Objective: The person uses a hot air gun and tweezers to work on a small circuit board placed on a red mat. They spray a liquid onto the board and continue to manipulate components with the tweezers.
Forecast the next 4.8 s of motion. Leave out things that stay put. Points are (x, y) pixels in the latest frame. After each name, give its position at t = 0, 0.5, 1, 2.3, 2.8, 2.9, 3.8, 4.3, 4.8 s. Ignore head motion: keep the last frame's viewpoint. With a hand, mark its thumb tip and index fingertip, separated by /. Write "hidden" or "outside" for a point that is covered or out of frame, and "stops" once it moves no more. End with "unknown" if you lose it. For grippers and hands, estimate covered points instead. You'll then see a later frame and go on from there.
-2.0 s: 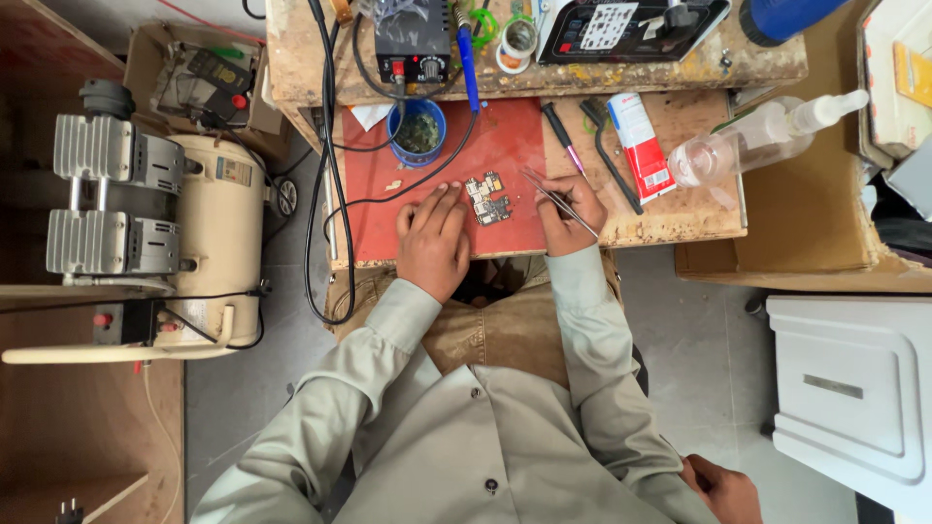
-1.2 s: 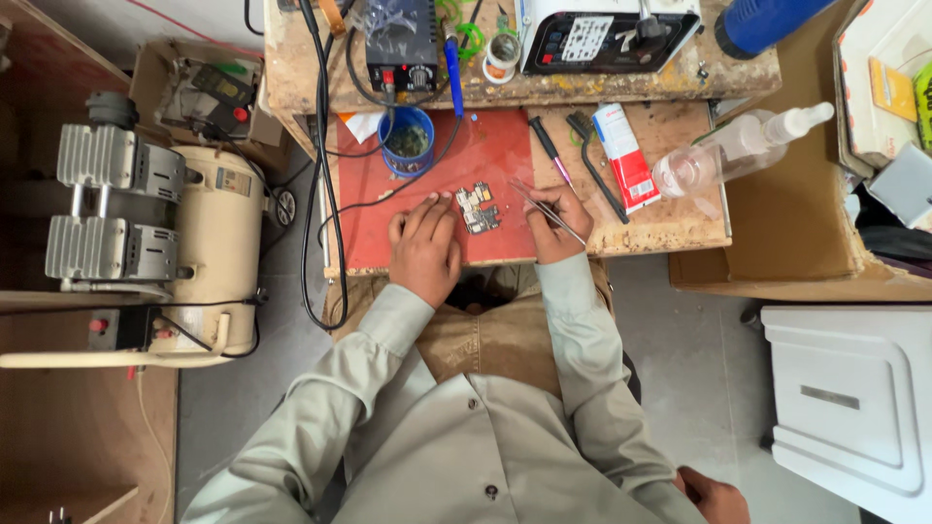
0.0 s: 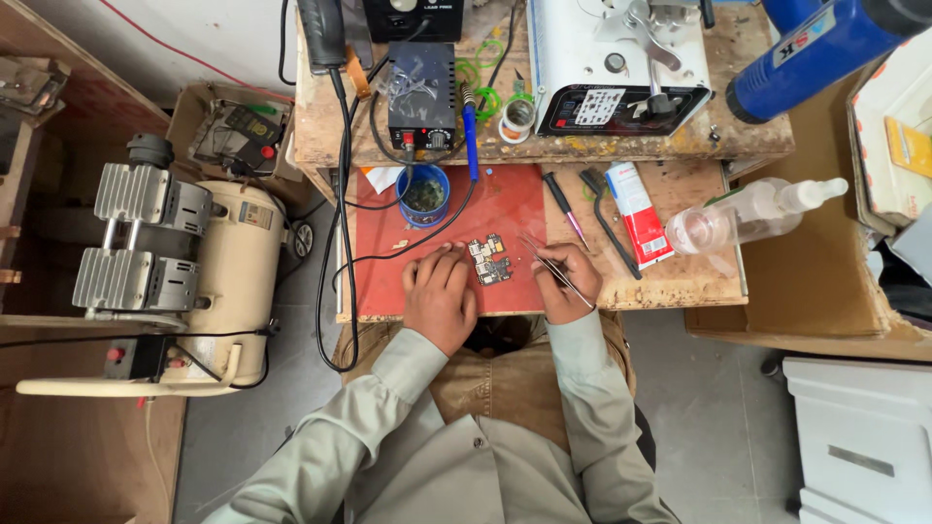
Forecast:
right hand: (537, 263)/(541, 255) (537, 250)/(543, 240) (547, 252)/(550, 239) (547, 256)/(550, 245) (548, 254)/(555, 244) stops

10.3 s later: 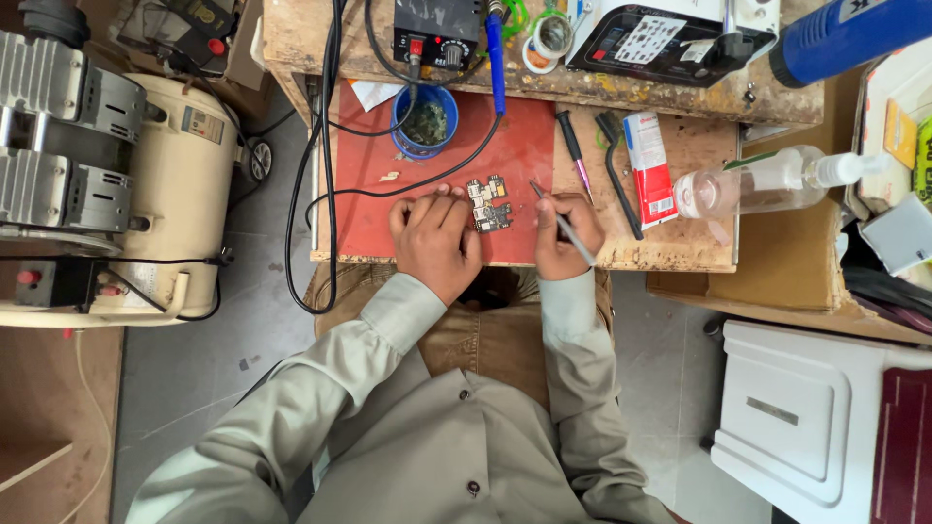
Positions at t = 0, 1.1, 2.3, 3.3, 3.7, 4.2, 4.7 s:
metal tweezers: (564, 224) (564, 231) (567, 230) (596, 232) (595, 231) (588, 237) (579, 231)
right hand: (545, 202)/(547, 207) (542, 207)/(545, 216) (553, 208)/(551, 217) (591, 218)/(584, 216) (589, 218)/(589, 210) (572, 215)/(578, 209) (570, 211)/(566, 207)

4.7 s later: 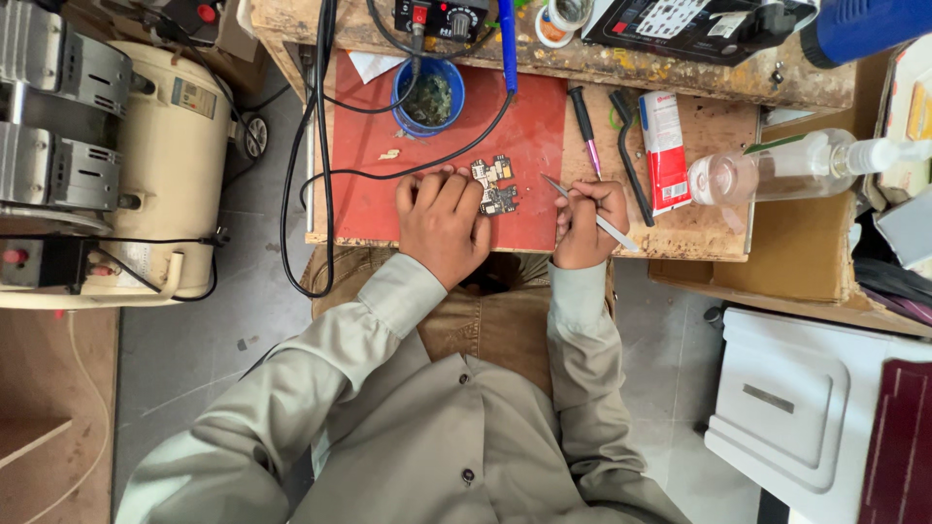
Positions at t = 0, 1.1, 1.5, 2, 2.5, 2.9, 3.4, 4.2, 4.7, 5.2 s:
metal tweezers: (591, 214) (587, 223) (575, 226) (578, 236) (596, 231) (579, 221) (576, 230) stops
right hand: (583, 193)/(579, 188) (574, 199)/(567, 196) (565, 198)/(556, 195) (567, 209)/(561, 207) (581, 203)/(578, 203) (557, 201)/(567, 194) (552, 214)/(561, 212) stops

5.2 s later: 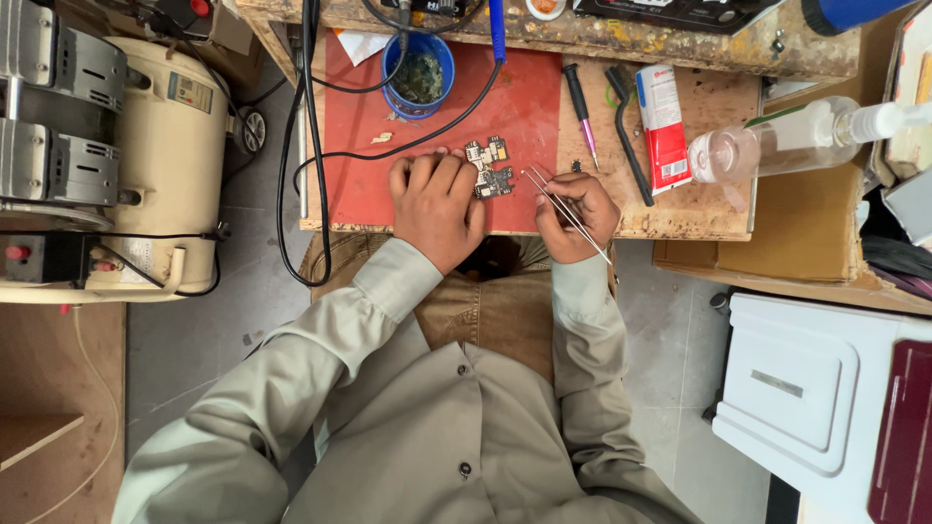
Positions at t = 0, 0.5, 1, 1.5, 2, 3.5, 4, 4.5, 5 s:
metal tweezers: (568, 215) (572, 213) (588, 210) (587, 208) (578, 216) (564, 220) (575, 217) (573, 209) (570, 193)
right hand: (542, 197)/(553, 191) (546, 196)/(556, 188) (567, 194)/(575, 193) (560, 188)/(576, 180) (549, 194)/(558, 192) (540, 197)/(552, 198) (553, 193)/(562, 197) (550, 182)/(559, 182) (548, 170)/(555, 167)

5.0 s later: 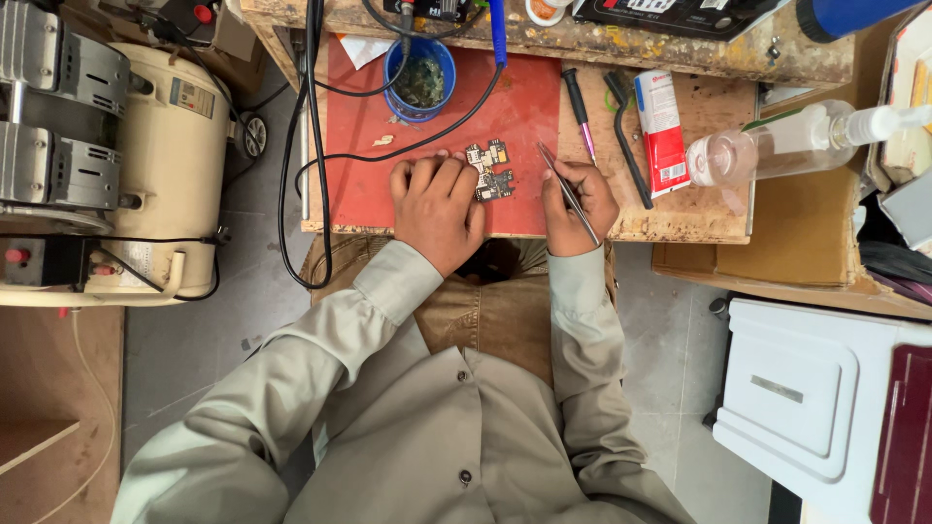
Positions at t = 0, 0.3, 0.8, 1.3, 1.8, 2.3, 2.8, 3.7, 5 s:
metal tweezers: (569, 195) (568, 195) (577, 207) (562, 218) (559, 220) (561, 220) (559, 221) (554, 224) (561, 217)
right hand: (548, 173)/(554, 170) (550, 172)/(554, 170) (558, 179)/(561, 181) (535, 200)/(543, 198) stops

